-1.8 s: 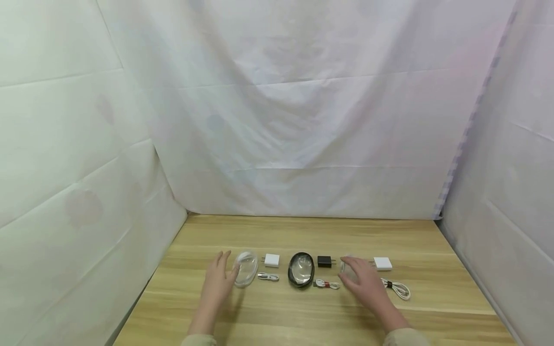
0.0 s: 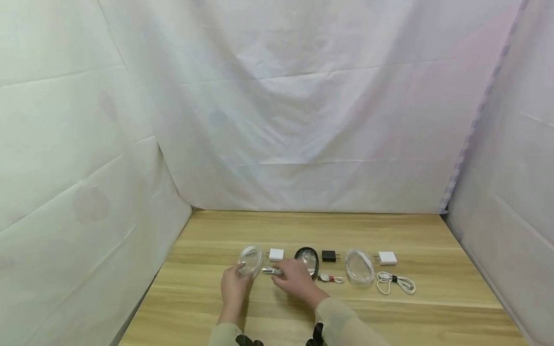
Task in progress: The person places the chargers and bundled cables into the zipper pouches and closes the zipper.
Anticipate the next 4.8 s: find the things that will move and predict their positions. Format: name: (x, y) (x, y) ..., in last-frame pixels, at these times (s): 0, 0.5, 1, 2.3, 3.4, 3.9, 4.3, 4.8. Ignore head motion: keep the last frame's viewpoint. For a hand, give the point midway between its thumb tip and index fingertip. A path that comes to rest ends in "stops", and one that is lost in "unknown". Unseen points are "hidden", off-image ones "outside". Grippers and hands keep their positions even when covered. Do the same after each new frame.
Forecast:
clear oval pouch with white zipper: (250, 261) (250, 260) (250, 260) (252, 270) (256, 275) stops
small bundled white cable: (273, 271) (272, 271) (272, 271) (275, 271) (258, 268) stops
left hand: (248, 272) (247, 270) (243, 268) (237, 273) (243, 275) stops
right hand: (273, 275) (276, 274) (278, 273) (282, 271) (265, 270) stops

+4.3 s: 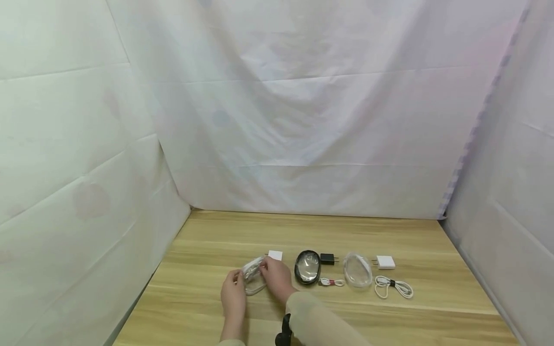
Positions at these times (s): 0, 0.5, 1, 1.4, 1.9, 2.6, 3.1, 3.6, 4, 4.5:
left hand: (241, 274) (240, 274) (241, 275) (241, 275) (240, 274) (237, 270) (237, 265) stops
right hand: (260, 270) (259, 271) (259, 271) (259, 272) (257, 274) (268, 264) (276, 258) (278, 260) (277, 257) (280, 251)

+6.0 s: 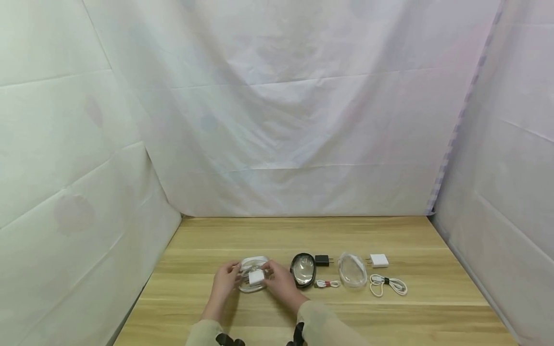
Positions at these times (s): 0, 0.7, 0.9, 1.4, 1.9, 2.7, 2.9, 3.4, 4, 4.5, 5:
left hand: (240, 267) (241, 266) (241, 266) (242, 265) (243, 270) (242, 277) (241, 276) (240, 268) (240, 265) (261, 286) (257, 287)
right hand: (261, 279) (261, 281) (261, 279) (272, 262) (268, 260) (267, 272) (266, 273) (268, 276) (271, 273) (270, 269) (266, 273)

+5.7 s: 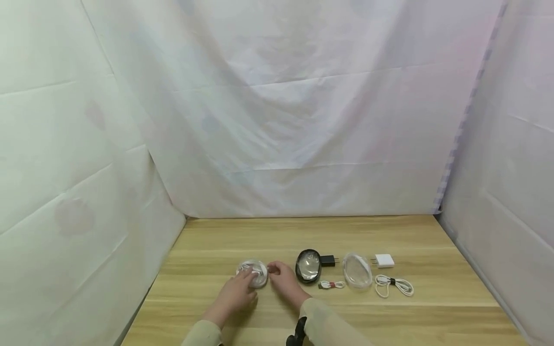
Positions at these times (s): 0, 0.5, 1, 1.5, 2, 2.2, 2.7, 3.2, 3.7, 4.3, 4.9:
right hand: (268, 273) (265, 270) (266, 270) (265, 272) (266, 273) (266, 271) (269, 270) (270, 271) (272, 275) (273, 280) (271, 289)

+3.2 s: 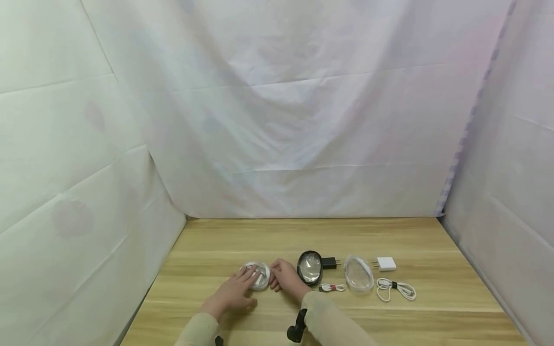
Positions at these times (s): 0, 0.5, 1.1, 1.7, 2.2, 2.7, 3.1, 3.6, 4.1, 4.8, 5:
right hand: (270, 273) (272, 277) (273, 282) (271, 291) (272, 284) (275, 275) (276, 275) (275, 276) (275, 278) (269, 285) (266, 286)

